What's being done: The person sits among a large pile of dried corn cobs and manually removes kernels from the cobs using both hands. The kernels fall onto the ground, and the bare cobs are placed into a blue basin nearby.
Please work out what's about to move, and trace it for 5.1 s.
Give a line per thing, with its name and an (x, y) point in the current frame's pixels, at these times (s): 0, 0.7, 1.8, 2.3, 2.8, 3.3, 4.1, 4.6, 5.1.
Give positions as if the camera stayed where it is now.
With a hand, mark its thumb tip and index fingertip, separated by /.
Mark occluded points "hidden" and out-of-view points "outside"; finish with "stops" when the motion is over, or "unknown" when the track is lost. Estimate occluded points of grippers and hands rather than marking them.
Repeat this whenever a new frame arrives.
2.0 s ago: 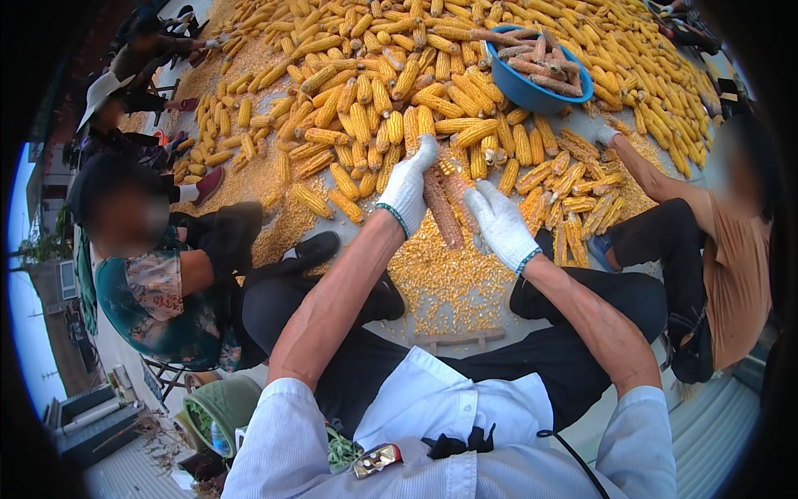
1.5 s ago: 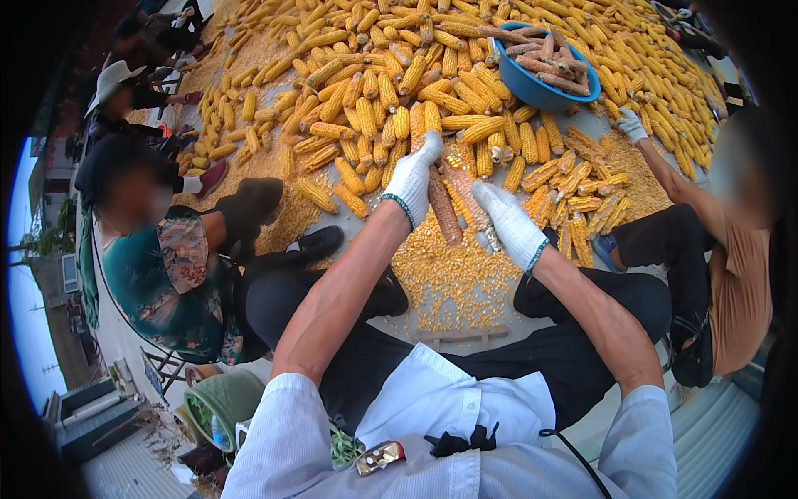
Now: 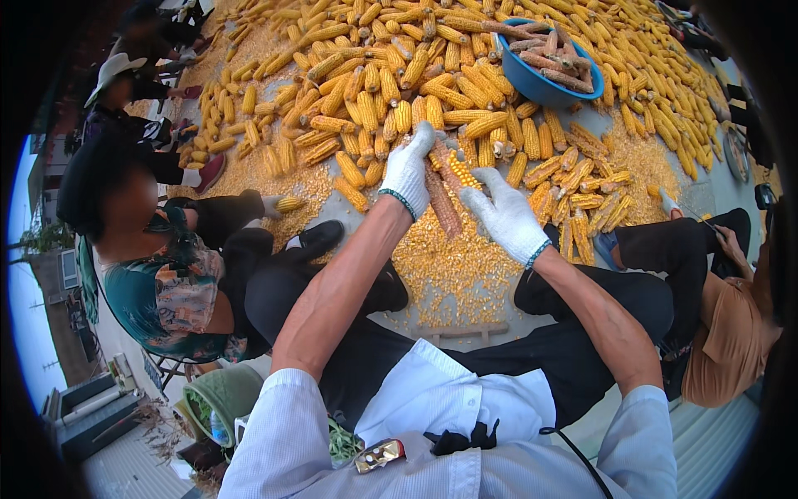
bare reddish corn cob: (438, 195) (440, 206) (439, 200) (439, 209) (440, 198) (444, 198) (451, 198) (438, 213) (442, 211)
left hand: (422, 122)/(442, 136) (423, 125)/(447, 143) (433, 126)/(445, 137) (427, 125)/(446, 141) (421, 122)/(437, 137) (433, 124)/(449, 136) (440, 126)/(458, 129) (429, 132)/(440, 146) (438, 131)/(450, 144)
right hand: (464, 193)/(476, 173) (463, 194)/(474, 181) (482, 178)/(472, 186) (464, 194)/(478, 175) (480, 176)/(467, 181) (474, 183)/(476, 179) (477, 183)/(478, 185) (469, 187)/(462, 205) (466, 195)/(480, 199)

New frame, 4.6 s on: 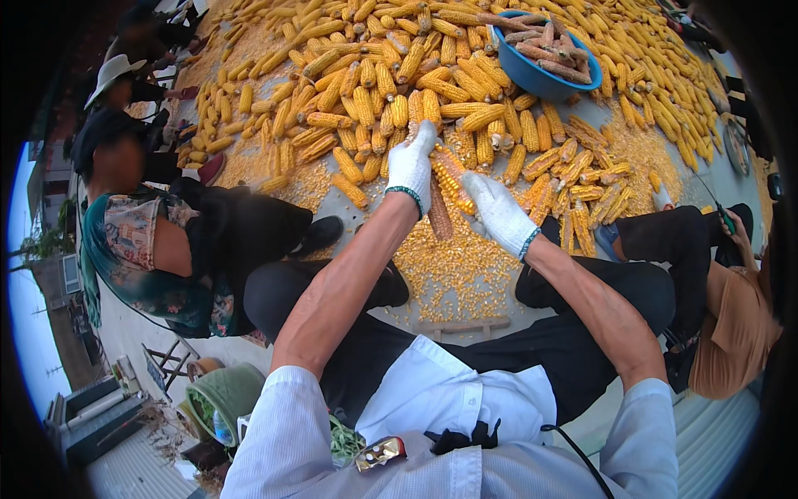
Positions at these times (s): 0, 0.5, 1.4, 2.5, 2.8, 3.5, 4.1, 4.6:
bare reddish corn cob: (435, 202) (438, 199) (438, 211) (439, 180) (440, 184) (431, 179) (431, 176) (438, 180)
partly shelled yellow corn ear: (453, 178) (455, 174) (455, 185) (470, 158) (463, 167) (457, 158) (453, 161) (460, 161)
left hand: (424, 120)/(435, 134) (432, 117)/(446, 131) (436, 130)/(443, 147) (441, 116)/(452, 129) (432, 114)/(446, 128) (420, 108)/(442, 120) (419, 109)/(443, 115) (424, 113)/(449, 123)
right hand: (466, 174)/(460, 194) (463, 182)/(477, 188) (464, 187)/(472, 189) (470, 177)/(487, 155) (461, 187)/(480, 165) (470, 171)/(464, 177) (465, 176)/(467, 178) (465, 178)/(483, 174)

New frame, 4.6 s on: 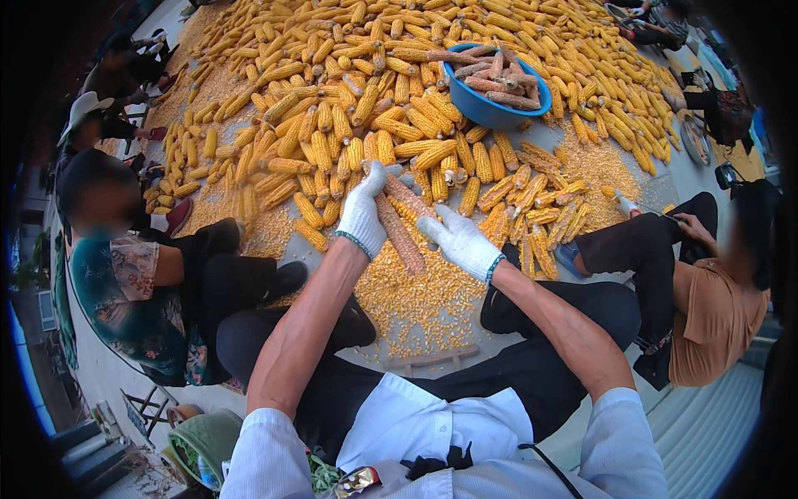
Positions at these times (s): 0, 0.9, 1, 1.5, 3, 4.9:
bare reddish corn cob: (393, 226) (397, 229) (397, 229) (402, 244) (399, 224) (367, 200)
partly shelled yellow corn ear: (413, 206) (411, 207) (412, 207) (410, 219) (419, 194) (404, 191)
left hand: (375, 163)/(401, 169) (374, 154)/(399, 170) (374, 154)/(401, 168) (380, 160)/(396, 176) (351, 161)/(378, 165) (373, 161)/(381, 169)
right hand: (418, 222)/(436, 215) (431, 208)/(423, 231) (432, 207)/(425, 231) (424, 215)/(423, 239) (436, 204)/(417, 211) (415, 209)/(421, 196)

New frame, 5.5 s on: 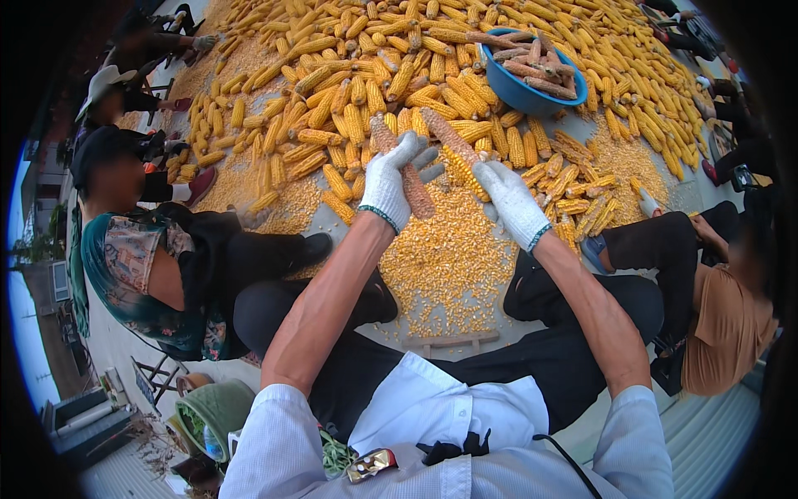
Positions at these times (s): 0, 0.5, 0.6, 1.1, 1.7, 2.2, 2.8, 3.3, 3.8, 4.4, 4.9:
bare reddish corn cob: (404, 172) (422, 183) (422, 180) (403, 172) (422, 194) (416, 178) (423, 166) (417, 163) (416, 166) (425, 191) (425, 184)
partly shelled yellow corn ear: (459, 152) (450, 196) (451, 197) (450, 192) (469, 178) (474, 145) (450, 177) (464, 197) (455, 182) (450, 196) (451, 207)
left hand: (412, 133)/(421, 137) (436, 150)/(439, 158) (441, 154)/(440, 160) (411, 139)/(413, 142) (417, 148)/(433, 149) (416, 133)/(436, 142) (428, 126)/(439, 137) (443, 147)/(436, 155) (428, 129)/(434, 142) (431, 148)/(442, 166) (448, 164)/(444, 182)
right hand: (473, 167)/(475, 180) (451, 207)/(462, 200) (452, 205)/(462, 199) (469, 183)/(458, 199) (454, 185)/(454, 163) (476, 167)/(481, 170) (453, 191)/(459, 186) (471, 187)/(454, 204) (468, 189)/(463, 206) (456, 209)/(457, 225) (459, 212)/(460, 230)

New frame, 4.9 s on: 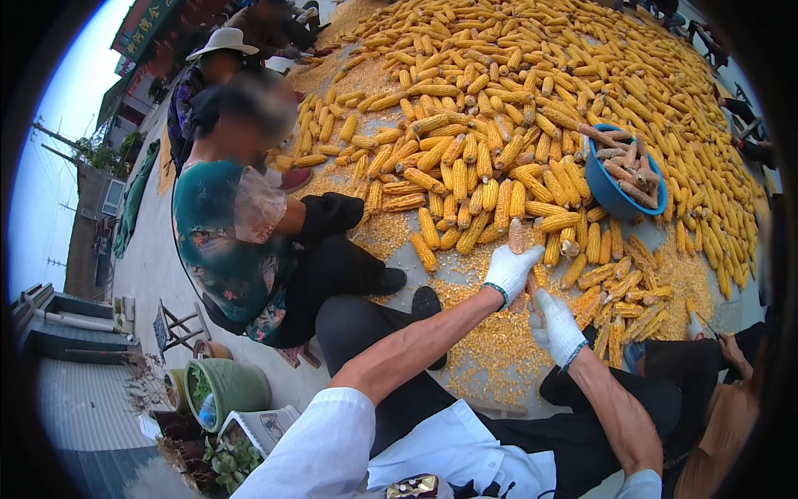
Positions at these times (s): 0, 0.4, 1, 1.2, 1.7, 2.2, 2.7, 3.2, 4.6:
bare reddish corn cob: (517, 259) (518, 255) (516, 252) (513, 245) (511, 251) (517, 256) (523, 245) (527, 242) (507, 247)
partly shelled yellow corn ear: (534, 287) (535, 284) (535, 280) (540, 274) (538, 268) (535, 288) (543, 285) (537, 293) (544, 277)
left hand: (542, 248)/(533, 262) (541, 247)/(532, 257) (539, 241)/(531, 252) (536, 231)/(529, 245) (522, 214)/(529, 229) (534, 236)/(532, 245) (544, 242)/(528, 244) (547, 239)/(519, 221) (524, 213)/(541, 224)
right hand: (539, 293)/(535, 309) (541, 286)/(533, 304) (544, 278)/(531, 296) (549, 270)/(532, 288) (550, 271)/(531, 289) (537, 282)/(527, 299) (548, 278)/(535, 295) (546, 284)/(530, 304) (559, 281)/(541, 301)

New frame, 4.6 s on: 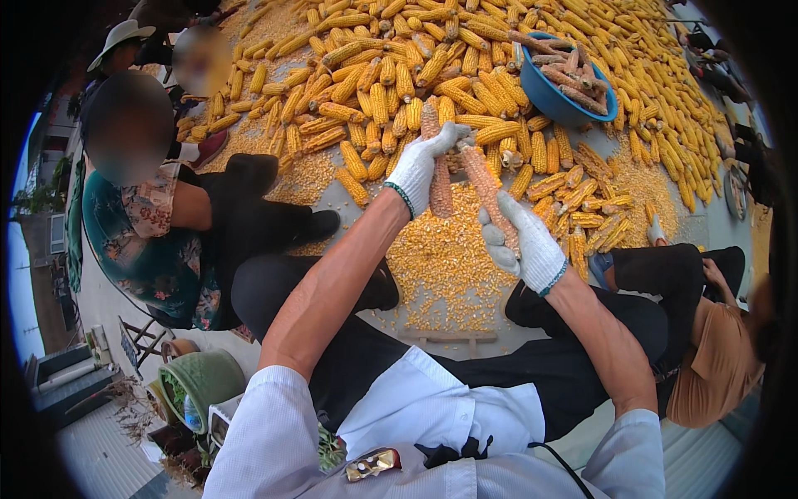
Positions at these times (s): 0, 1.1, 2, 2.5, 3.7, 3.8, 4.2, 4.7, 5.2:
bare reddish corn cob: (436, 162) (456, 144) (437, 144) (437, 160) (430, 155) (429, 154) (435, 153) (440, 163) (424, 164)
partly shelled yellow corn ear: (486, 191) (486, 192) (484, 170) (481, 169) (477, 155) (476, 154) (469, 169) (475, 176) (467, 192)
left hand: (451, 120)/(474, 132) (478, 141)/(459, 132) (467, 137)/(460, 133) (460, 133)/(460, 133) (445, 123)/(450, 120) (441, 120)/(447, 118) (445, 115)/(458, 127) (452, 124)/(455, 135) (443, 137)/(443, 144)
right hand: (505, 194)/(487, 218) (503, 184)/(477, 202) (503, 172)/(477, 191) (501, 170)/(473, 189) (486, 165)/(480, 180) (483, 168)/(482, 181) (474, 188)/(490, 181) (483, 194)/(493, 190) (473, 210)/(482, 213)

